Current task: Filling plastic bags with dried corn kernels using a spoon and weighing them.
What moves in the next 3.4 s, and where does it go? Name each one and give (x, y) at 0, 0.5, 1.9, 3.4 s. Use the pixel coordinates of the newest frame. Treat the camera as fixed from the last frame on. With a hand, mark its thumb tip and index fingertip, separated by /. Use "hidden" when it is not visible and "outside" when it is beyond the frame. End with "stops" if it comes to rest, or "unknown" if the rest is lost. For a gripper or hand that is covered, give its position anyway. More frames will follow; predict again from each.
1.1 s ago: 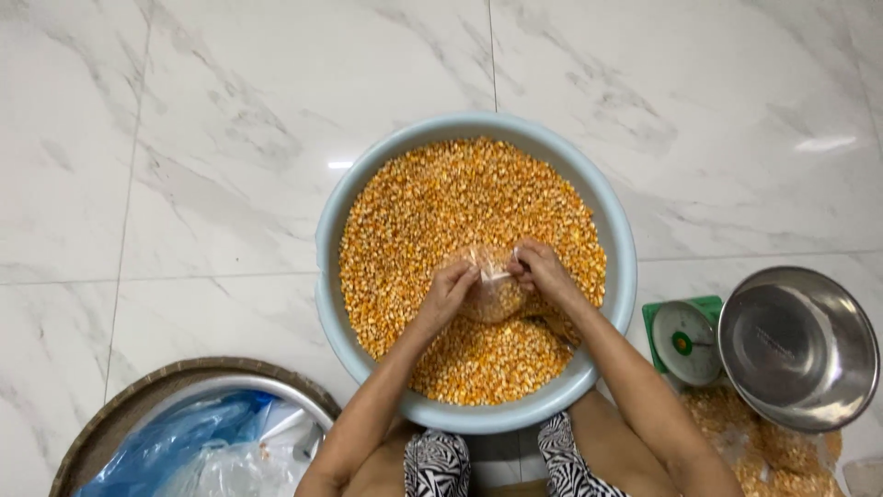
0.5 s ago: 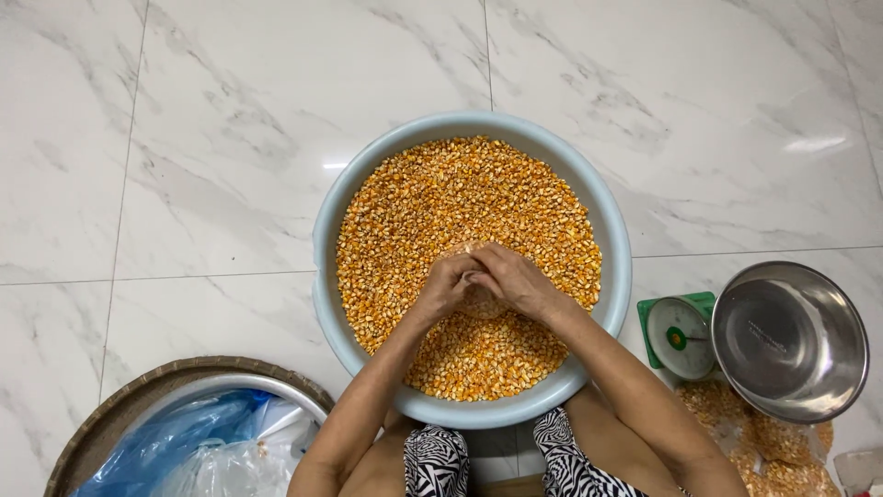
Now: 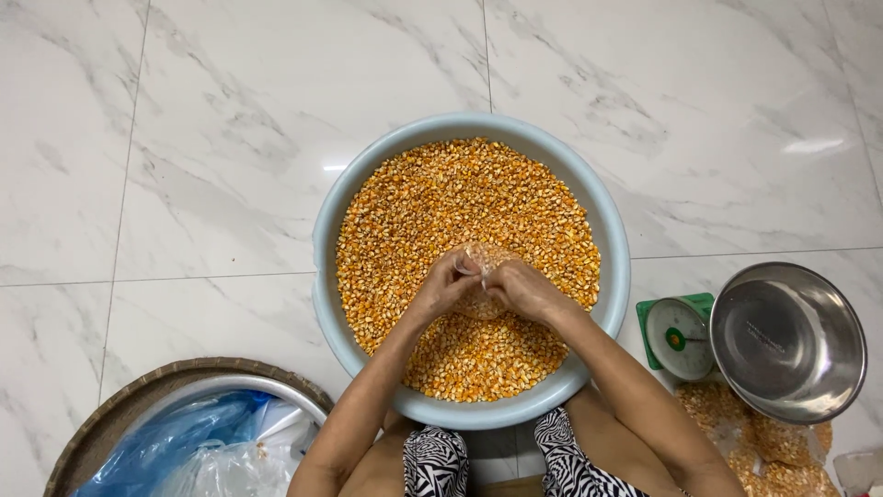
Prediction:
clear plastic bag of corn kernels: (481, 289) (491, 294) (473, 281) (775, 393)
left hand: (478, 277)/(474, 278) (485, 269)/(480, 266) (467, 278)/(460, 284) (759, 445)/(777, 441)
right hand: (491, 295)/(492, 302) (480, 273)/(469, 263) (482, 263)/(485, 264) (708, 417)/(723, 392)

